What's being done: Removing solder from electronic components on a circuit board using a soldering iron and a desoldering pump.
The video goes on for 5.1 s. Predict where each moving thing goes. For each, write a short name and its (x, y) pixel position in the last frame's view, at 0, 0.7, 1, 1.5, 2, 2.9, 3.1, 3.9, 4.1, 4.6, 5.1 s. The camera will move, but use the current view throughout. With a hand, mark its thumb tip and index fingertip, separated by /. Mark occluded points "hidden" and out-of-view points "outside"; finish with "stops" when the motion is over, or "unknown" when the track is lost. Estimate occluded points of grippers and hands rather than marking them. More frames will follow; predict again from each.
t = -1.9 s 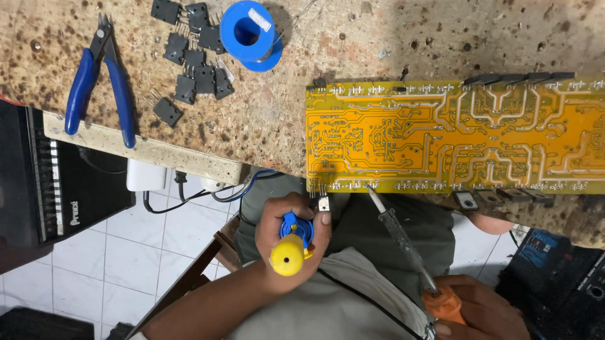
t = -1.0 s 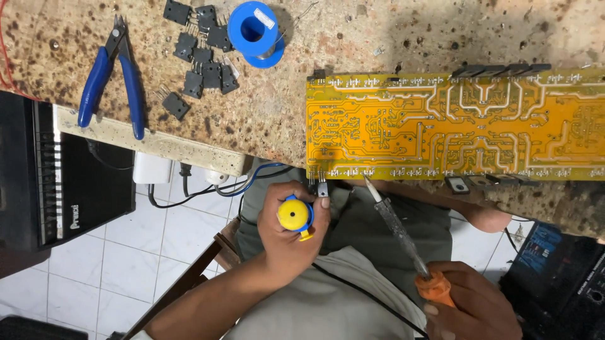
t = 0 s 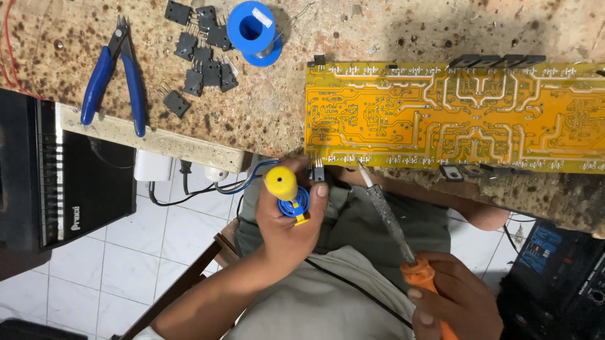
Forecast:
blue and yellow desoldering pump: (292, 199) (292, 195) (278, 197) (101, 251) (188, 156) (261, 259) (349, 301) (338, 302) (350, 290) (181, 251) (176, 238)
orange-handled soldering iron: (413, 264) (425, 259) (431, 257) (432, 258) (433, 255) (560, 265) (590, 263) (404, 311) (450, 275) (475, 305) (406, 284)
left hand: (319, 186)/(301, 165) (319, 180)/(304, 161) (309, 181)/(291, 166) (142, 285)/(78, 209) (116, 246)/(175, 95) (313, 307)/(306, 204) (340, 331)/(350, 282) (388, 317)/(378, 308) (390, 306)/(388, 302) (254, 233)/(248, 227) (215, 207)/(216, 211)
right hand: (415, 297)/(411, 285) (451, 302)/(435, 287) (455, 298)/(439, 290) (455, 301)/(437, 289) (460, 299)/(440, 289) (543, 315)/(504, 277) (558, 311)/(525, 289) outside (468, 334)/(442, 294) outside/(481, 315) (357, 310)/(398, 339)

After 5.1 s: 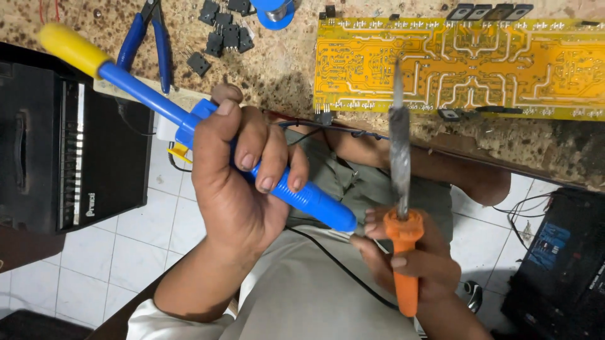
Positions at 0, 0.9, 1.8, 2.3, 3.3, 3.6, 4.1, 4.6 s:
blue and yellow desoldering pump: (200, 130) (231, 157) (297, 134) (297, 134) (221, 39) (232, 31) (205, 44) (365, 273)
orange-handled soldering iron: (403, 215) (425, 239) (418, 209) (416, 210) (445, 196) (444, 196) (465, 211) (494, 228)
left hand: (233, 106)/(234, 111) (269, 135)/(261, 133) (319, 115)/(311, 98) (319, 115)/(311, 98) (171, 95)/(239, 6) (190, 80)/(251, 5) (179, 55)/(237, 11) (349, 291)/(351, 255)
right hand: (358, 246)/(395, 259) (429, 281)/(407, 245) (436, 241)/(424, 244) (423, 236)/(414, 257) (478, 219)/(456, 230) (477, 216)/(458, 236) (481, 231)/(454, 208) (521, 277)/(489, 240)

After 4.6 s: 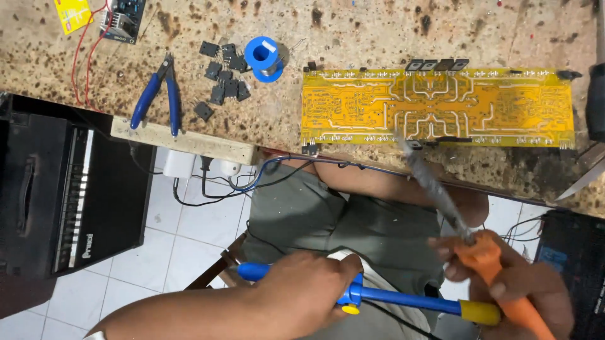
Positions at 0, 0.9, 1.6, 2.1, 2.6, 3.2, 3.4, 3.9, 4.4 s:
blue and yellow desoldering pump: (357, 293) (336, 241) (297, 170) (298, 167) (234, 168) (197, 99) (211, 92) (220, 119) (193, 124)
orange-handled soldering iron: (473, 246) (433, 227) (419, 215) (416, 214) (418, 220) (417, 215) (421, 219) (404, 192) (408, 228)
left hand: (344, 312)/(344, 276) (343, 248)/(343, 226) (317, 158)/(300, 142) (316, 157)/(302, 142) (268, 147)/(245, 130) (164, 126)/(194, 69) (174, 111)/(212, 59) (172, 132)/(231, 86) (152, 133)/(196, 90)
right hand: (501, 290)/(471, 257) (466, 265)/(447, 246) (452, 243)/(429, 236) (449, 240)/(427, 236) (448, 250)/(427, 242) (450, 242)/(428, 239) (451, 253)/(432, 243) (379, 224)/(400, 225) (437, 262)/(417, 259)

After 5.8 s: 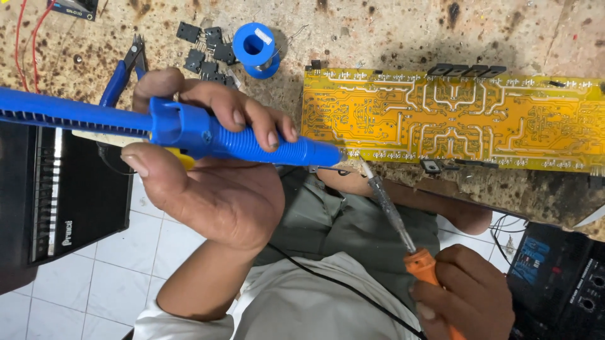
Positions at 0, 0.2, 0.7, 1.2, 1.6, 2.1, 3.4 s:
blue and yellow desoldering pump: (178, 127) (189, 116) (234, 88) (271, 94) (166, 169) (351, 306) (284, 212)
orange-handled soldering iron: (416, 257) (417, 258) (424, 254) (424, 254) (467, 267) (467, 276) (469, 203)
left hand: (134, 150)/(174, 80) (147, 139)/(189, 71) (195, 117)/(240, 45) (276, 132)/(283, 62) (157, 233)/(176, 122) (337, 325)/(340, 292) (316, 189)/(299, 180)
right hand: (426, 296)/(417, 290) (431, 300)/(420, 296) (441, 297)/(425, 294) (446, 292)/(426, 293) (482, 315)/(458, 289) (493, 334)/(475, 299) (413, 216)/(435, 225)

